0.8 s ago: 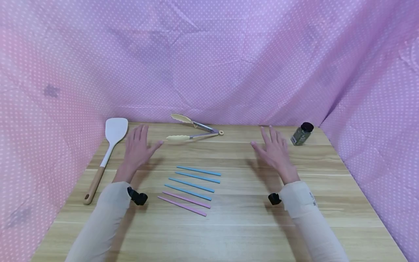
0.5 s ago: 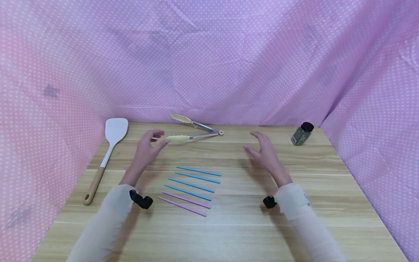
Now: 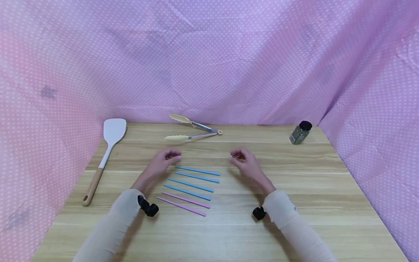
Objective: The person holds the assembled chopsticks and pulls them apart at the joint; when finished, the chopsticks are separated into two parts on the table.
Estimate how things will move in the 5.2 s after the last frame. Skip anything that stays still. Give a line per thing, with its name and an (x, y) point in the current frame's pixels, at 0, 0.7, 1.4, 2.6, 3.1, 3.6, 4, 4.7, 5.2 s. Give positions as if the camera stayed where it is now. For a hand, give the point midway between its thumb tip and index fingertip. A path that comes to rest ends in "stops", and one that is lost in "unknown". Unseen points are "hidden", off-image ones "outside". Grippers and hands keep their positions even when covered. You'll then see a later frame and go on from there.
blue chopstick tip half: (187, 169) (187, 169) (187, 169) (198, 161) (198, 162) (192, 159) (177, 153) (212, 143) (220, 145)
blue chopstick handle half: (209, 172) (210, 173) (209, 173) (220, 162) (217, 163) (220, 160) (247, 152) (253, 146) (251, 145)
left hand: (178, 156) (179, 166) (181, 169) (195, 165) (199, 164) (191, 161) (178, 155) (211, 143) (220, 145)
right hand: (229, 157) (216, 171) (215, 175) (220, 163) (210, 164) (219, 161) (245, 155) (250, 147) (246, 146)

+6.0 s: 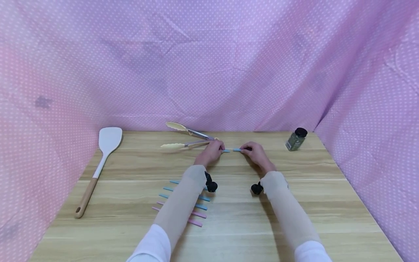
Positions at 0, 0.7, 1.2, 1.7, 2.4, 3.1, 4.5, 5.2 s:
blue chopstick tip half: (175, 182) (175, 182) (175, 182) (175, 182) (175, 182) (175, 182) (184, 182) (190, 184)
blue chopstick handle half: (204, 190) (204, 190) (204, 190) (204, 190) (204, 190) (204, 190) (208, 182) (213, 180)
left hand: (223, 151) (224, 152) (224, 153) (225, 152) (204, 168) (177, 179) (179, 178) (196, 177)
right hand: (240, 151) (242, 151) (242, 151) (240, 151) (224, 171) (211, 189) (213, 182) (208, 177)

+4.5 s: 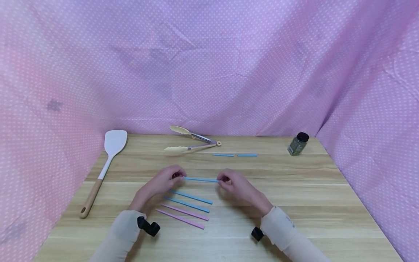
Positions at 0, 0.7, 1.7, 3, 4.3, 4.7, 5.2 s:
blue chopstick tip half: (190, 178) (196, 178) (200, 176) stops
blue chopstick handle half: (211, 180) (217, 178) (220, 177) (223, 176) (225, 177) stops
left hand: (182, 180) (199, 179) (202, 178) (204, 178) (206, 179) stops
right hand: (216, 184) (211, 179) (215, 179) (220, 179) (221, 179) (218, 179) (222, 179)

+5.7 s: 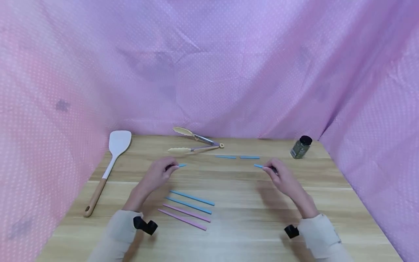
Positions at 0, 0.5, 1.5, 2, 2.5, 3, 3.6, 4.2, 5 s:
blue chopstick tip half: (193, 174) (176, 171) (212, 162) (222, 163) stops
blue chopstick handle half: (264, 167) (274, 168) (260, 163) (253, 164) stops
right hand: (260, 171) (275, 171) (260, 164) (254, 164) (255, 164) stops

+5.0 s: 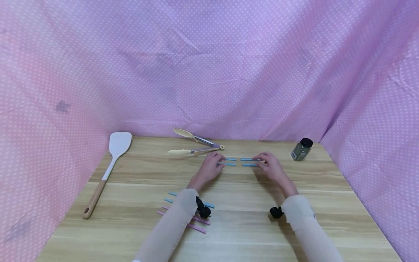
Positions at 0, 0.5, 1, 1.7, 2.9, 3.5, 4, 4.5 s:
blue chopstick tip half: (174, 194) (174, 194) (174, 194) (174, 194) (178, 198) (179, 193) (186, 186) (194, 185)
blue chopstick handle half: (209, 205) (209, 205) (209, 205) (209, 205) (202, 203) (203, 200) (212, 188) (218, 184)
left hand: (224, 164) (217, 167) (207, 173) (181, 182) (176, 196) (176, 193) (184, 184) (193, 185)
right hand: (255, 162) (241, 168) (228, 182) (215, 196) (205, 208) (207, 205) (215, 191) (217, 187)

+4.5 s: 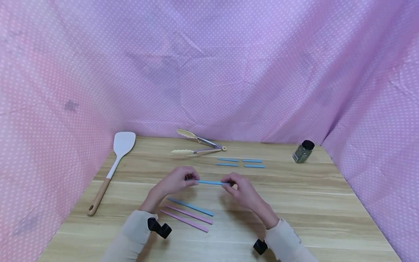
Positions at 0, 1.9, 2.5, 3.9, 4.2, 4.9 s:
blue chopstick tip half: (200, 181) (169, 169) (193, 169) (227, 172) stops
blue chopstick handle half: (221, 183) (257, 173) (267, 174) (258, 173) stops
left hand: (197, 184) (170, 171) (194, 171) (227, 172) stops
right hand: (220, 186) (252, 175) (267, 175) (257, 174) stops

